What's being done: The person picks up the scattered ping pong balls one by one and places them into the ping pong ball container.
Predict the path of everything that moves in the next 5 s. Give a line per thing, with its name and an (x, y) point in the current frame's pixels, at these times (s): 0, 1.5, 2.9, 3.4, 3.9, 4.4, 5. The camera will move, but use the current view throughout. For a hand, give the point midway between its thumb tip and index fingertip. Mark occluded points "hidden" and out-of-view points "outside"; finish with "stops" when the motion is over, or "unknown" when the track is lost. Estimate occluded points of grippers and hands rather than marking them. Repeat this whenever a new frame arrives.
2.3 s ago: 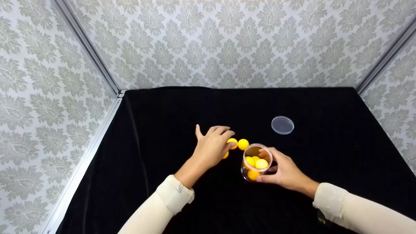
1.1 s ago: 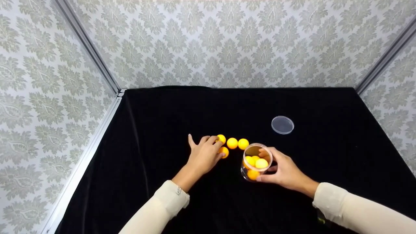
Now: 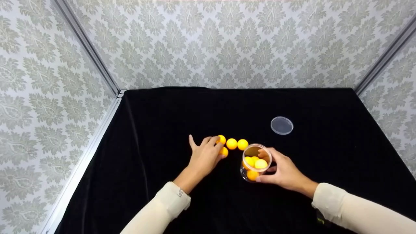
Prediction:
orange ping pong ball: (224, 152) (239, 143) (260, 153) (256, 154) stops
left hand: (219, 150) (234, 143) (255, 152) (250, 148) (237, 136) (225, 130) (217, 131)

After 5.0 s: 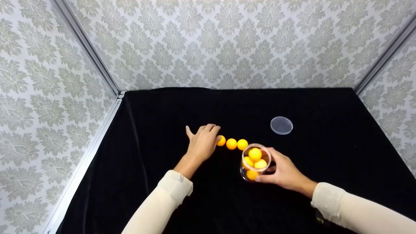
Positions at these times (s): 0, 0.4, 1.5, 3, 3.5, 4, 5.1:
orange ping pong ball: (220, 140) (220, 140) (220, 139) (246, 140) (255, 151) (259, 156) (253, 165)
left hand: (216, 131) (217, 136) (217, 137) (242, 138) (251, 149) (253, 153) (236, 136)

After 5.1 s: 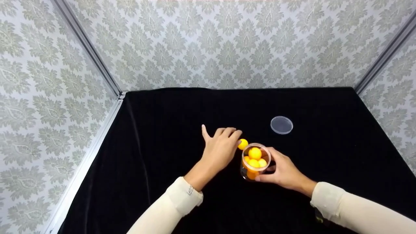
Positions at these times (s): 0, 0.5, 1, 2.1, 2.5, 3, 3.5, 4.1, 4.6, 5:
orange ping pong ball: (231, 143) (231, 143) (232, 144) (232, 142) (232, 140) (238, 138) (252, 142) (264, 154) (263, 156) (262, 157)
left hand: (236, 136) (228, 134) (228, 137) (228, 140) (228, 138) (233, 136) (247, 140) (259, 152) (257, 150) (247, 136)

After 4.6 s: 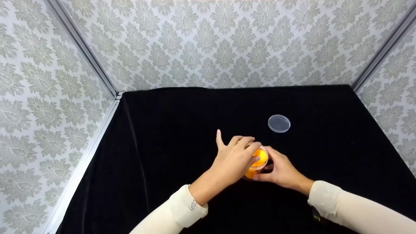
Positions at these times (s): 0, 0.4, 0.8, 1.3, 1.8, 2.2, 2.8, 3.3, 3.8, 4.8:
left hand: (254, 149) (244, 135) (235, 130) (231, 128) (236, 135) (237, 140) (236, 140) (234, 139) (232, 135) (243, 142)

